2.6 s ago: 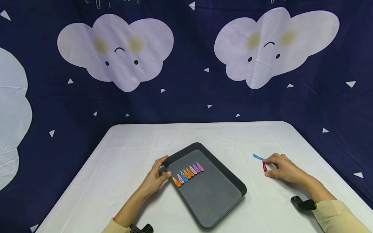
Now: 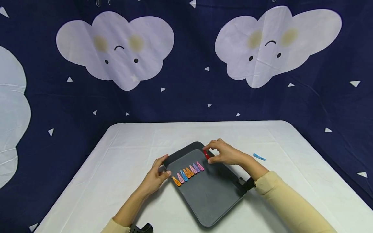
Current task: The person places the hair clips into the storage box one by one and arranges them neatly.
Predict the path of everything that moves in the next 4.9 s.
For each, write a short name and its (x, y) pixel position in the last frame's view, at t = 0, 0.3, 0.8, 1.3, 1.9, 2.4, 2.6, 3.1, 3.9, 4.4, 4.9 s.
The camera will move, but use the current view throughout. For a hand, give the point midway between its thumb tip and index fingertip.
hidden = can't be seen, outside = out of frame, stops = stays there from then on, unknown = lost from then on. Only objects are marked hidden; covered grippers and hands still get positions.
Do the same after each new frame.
red hair clip: (207, 155) (205, 159) (203, 162) stops
right hand: (206, 156) (204, 160) (203, 163) (202, 166) (202, 166) (202, 165) (203, 162) (211, 150) (242, 148) (255, 155) (261, 159)

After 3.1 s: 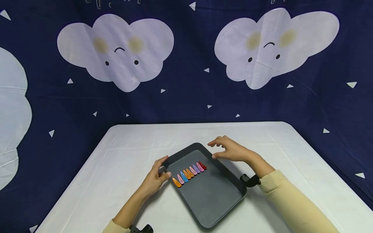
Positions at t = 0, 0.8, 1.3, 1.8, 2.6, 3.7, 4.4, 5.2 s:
blue hair clip: (258, 158) (258, 158) (258, 158) (258, 158) (258, 158) (258, 158) (259, 158) (245, 147)
right hand: (211, 151) (242, 149) (255, 156) (261, 160) (257, 157) (258, 158) (259, 158) (246, 147)

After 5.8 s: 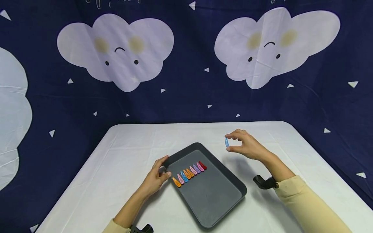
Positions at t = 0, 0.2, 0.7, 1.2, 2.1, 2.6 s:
blue hair clip: (227, 143) (221, 144) (208, 148) (206, 155) (206, 162) (206, 163)
right hand: (227, 144) (220, 144) (208, 149) (205, 155) (204, 163) (204, 163)

